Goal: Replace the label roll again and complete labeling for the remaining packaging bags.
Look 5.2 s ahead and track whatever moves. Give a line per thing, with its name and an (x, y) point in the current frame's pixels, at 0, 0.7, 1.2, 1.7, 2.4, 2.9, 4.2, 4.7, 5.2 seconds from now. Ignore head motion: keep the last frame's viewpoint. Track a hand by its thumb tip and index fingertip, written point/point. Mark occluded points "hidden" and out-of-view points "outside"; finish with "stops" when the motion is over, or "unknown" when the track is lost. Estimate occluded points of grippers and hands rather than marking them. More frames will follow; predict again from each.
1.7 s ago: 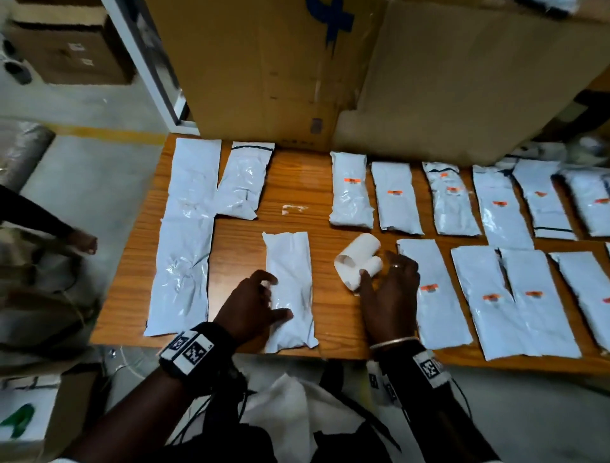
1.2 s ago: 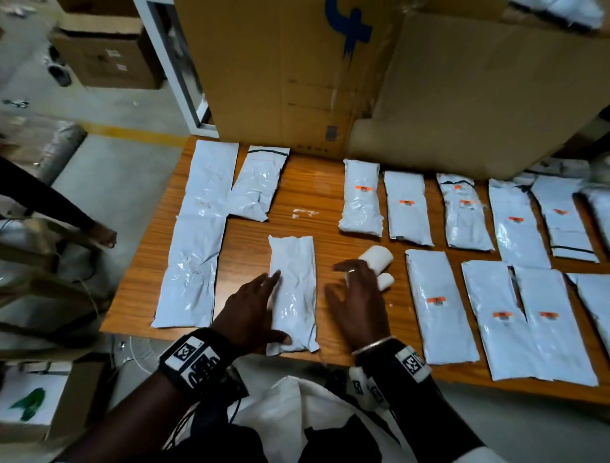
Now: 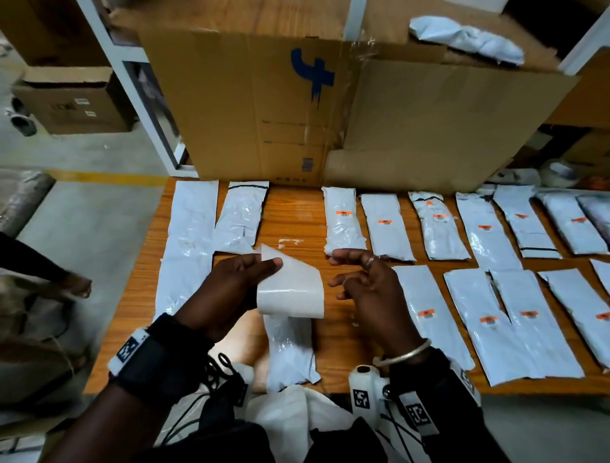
white label backing strip: (291, 285) (292, 277) (309, 278) (320, 275) (311, 295) (305, 297) (307, 301) (304, 302) (301, 303)
left hand: (279, 261)/(281, 272) (289, 270)/(304, 266) (271, 282)/(284, 270) (301, 289)/(290, 286) (300, 284)/(303, 271) (299, 289)/(305, 269) (299, 290)/(299, 279) (301, 285)/(302, 281) (303, 302)/(305, 285)
right hand: (348, 279)/(337, 255) (295, 302)/(318, 269) (329, 289)/(340, 274) (335, 288)/(331, 283) (332, 277)/(336, 269) (330, 280)/(335, 269) (325, 273)/(328, 257) (322, 280)/(323, 275) (328, 278)/(329, 272)

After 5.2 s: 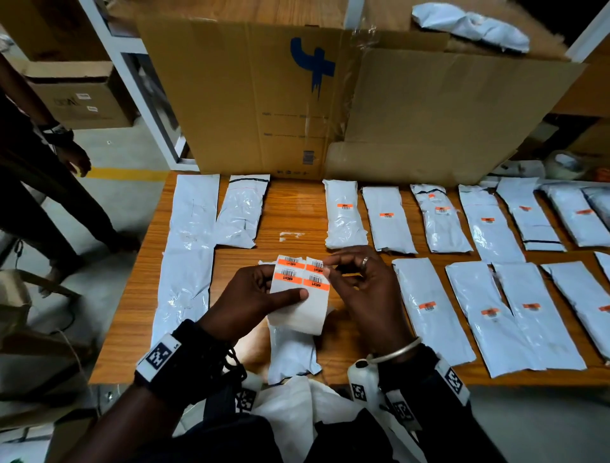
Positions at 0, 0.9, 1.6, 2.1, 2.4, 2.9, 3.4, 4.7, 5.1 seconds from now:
white label backing strip: (300, 294) (303, 302) (302, 305) (303, 304) (298, 296) (249, 302) (231, 300) stops
orange barcode label: hidden hidden hidden hidden (326, 283) (306, 270) (253, 293) (293, 299) (272, 279)
left hand: (302, 293)/(305, 277) (309, 305)/(309, 286) (307, 305)/(307, 288) (309, 303)/(309, 286) (297, 297)/(295, 278) (247, 284)/(227, 269) (248, 287)/(247, 293) (287, 302)/(286, 304) (273, 294)/(267, 288)
right hand: (327, 270)/(328, 263) (316, 290)/(316, 288) (316, 291)/(317, 293) (317, 290)/(318, 291) (332, 279)/(329, 279) (318, 272)/(317, 268) (261, 300)/(264, 301) (303, 291)/(302, 292) (302, 279)/(310, 275)

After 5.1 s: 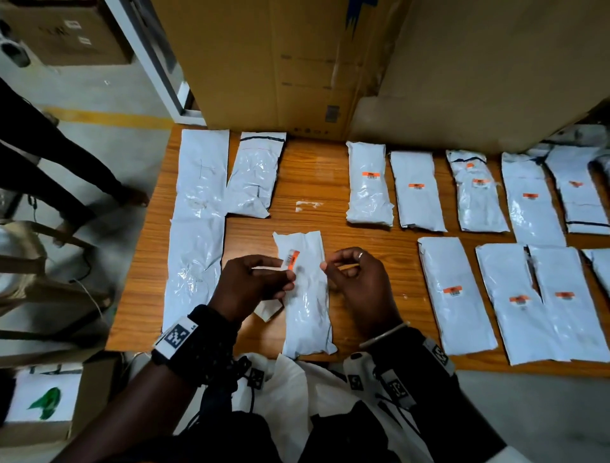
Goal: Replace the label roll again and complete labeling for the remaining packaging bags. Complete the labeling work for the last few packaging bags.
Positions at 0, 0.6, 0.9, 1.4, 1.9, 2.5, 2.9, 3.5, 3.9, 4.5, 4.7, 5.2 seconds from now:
plain white packaging bag: (305, 294) (305, 294) (305, 294) (305, 294) (305, 294) (305, 294) (305, 294) (308, 290) (312, 289) (318, 288) (324, 288) (378, 293)
orange barcode label: (291, 260) (312, 258) (316, 263) (329, 267) (327, 285) (319, 274) (307, 284) (310, 288) (312, 285) (321, 286) (329, 288) (383, 291)
left hand: (292, 277)/(284, 269) (298, 266)/(303, 268) (304, 270)/(308, 271) (318, 275)/(315, 285) (307, 281)/(310, 283) (300, 275)/(302, 277) (294, 294)/(294, 298) (288, 297)/(284, 299) (307, 302)/(295, 307) (306, 303)/(293, 299) (313, 302)/(304, 301) (364, 310)/(355, 304)
right hand: (324, 261)/(332, 257) (323, 259)/(321, 259) (324, 255)/(325, 258) (331, 256)/(330, 258) (327, 274)/(325, 275) (325, 274)/(327, 279) (314, 281)/(316, 288) (313, 288)/(318, 296) (320, 283)/(323, 289) (330, 278)/(355, 275) (330, 286)/(344, 288) (385, 297)/(401, 291)

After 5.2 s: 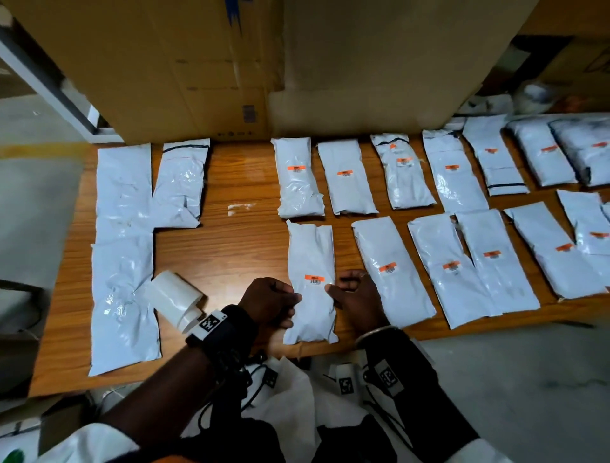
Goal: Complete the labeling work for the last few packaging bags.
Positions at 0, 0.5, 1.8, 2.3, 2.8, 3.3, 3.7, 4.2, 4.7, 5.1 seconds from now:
white label backing strip: (176, 300) (176, 300) (164, 269) (188, 271) (156, 284) (157, 283) (137, 277) (143, 287) (160, 273) (156, 257)
plain white packaging bag: (312, 283) (313, 280) (280, 271) stops
left hand: (300, 303)/(291, 298) (256, 276)/(254, 282) (149, 280)/(140, 272) (162, 294)/(152, 307) (134, 273)/(143, 281) (130, 262)/(150, 267) (122, 261)/(133, 255) (116, 243)/(125, 248) (154, 299)/(160, 258) (141, 280)/(156, 249)
right hand: (323, 285)/(340, 277) (327, 270)/(339, 265) (191, 251)/(195, 240) (210, 218)/(223, 219) (151, 308)/(174, 255) (181, 268)/(183, 264) (167, 258)/(174, 272) (158, 308)/(160, 282) (187, 244)/(189, 239) (178, 242)/(184, 232)

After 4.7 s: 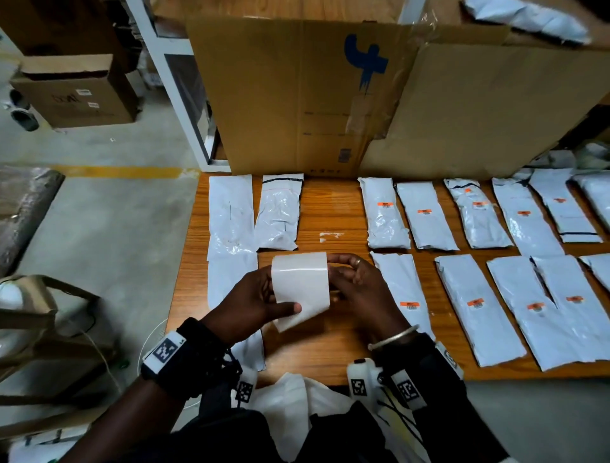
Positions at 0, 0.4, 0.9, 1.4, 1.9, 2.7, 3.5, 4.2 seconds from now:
white label backing strip: (301, 287) (309, 274) (307, 290) (300, 291) (299, 295) (320, 290) (315, 304) (336, 320)
orange barcode label: hidden hidden hidden hidden hidden (303, 262) (295, 267) (290, 262)
left hand: (297, 311)/(299, 274) (304, 291)/(307, 266) (299, 284)/(303, 264) (294, 286)/(289, 267) (293, 279)/(280, 263) (301, 276)/(299, 265) (300, 272)/(299, 266) (288, 268)/(287, 263)
right hand: (328, 264)/(326, 260) (329, 261)/(329, 254) (328, 265)/(325, 261) (316, 276)/(324, 255) (314, 272)/(313, 267) (317, 268)/(311, 262) (313, 269)/(304, 272) (344, 265)/(351, 261)

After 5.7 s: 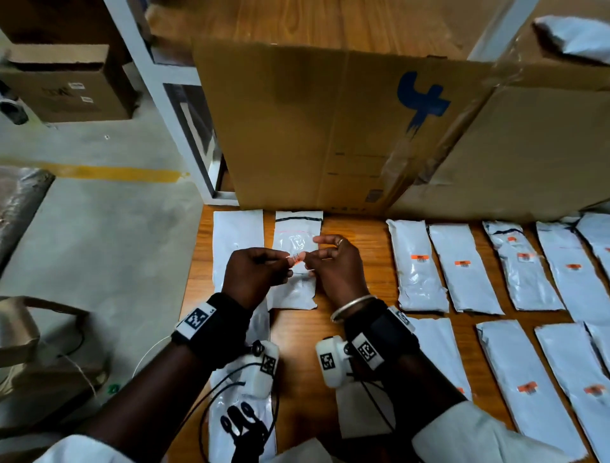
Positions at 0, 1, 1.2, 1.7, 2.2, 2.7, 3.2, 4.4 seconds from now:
white packaging bag with black stripe: (295, 258) (295, 258) (295, 258) (295, 258) (295, 258) (295, 258) (297, 258) (350, 267)
orange barcode label: (296, 259) (301, 246) (305, 245) (300, 253) (298, 249) (294, 257) (290, 256) (350, 263)
left hand: (290, 263)/(287, 259) (290, 264)/(293, 261) (284, 260)/(284, 259) (297, 252)/(296, 253) (295, 247)/(292, 249) (290, 255)/(288, 255) (293, 254)/(280, 252) (334, 263)/(323, 251)
right hand: (303, 254)/(313, 244) (303, 243)/(302, 248) (310, 245)/(309, 250) (297, 254)/(304, 255) (299, 247)/(313, 242) (297, 254)/(312, 247) (294, 250)/(313, 248) (374, 260)/(384, 255)

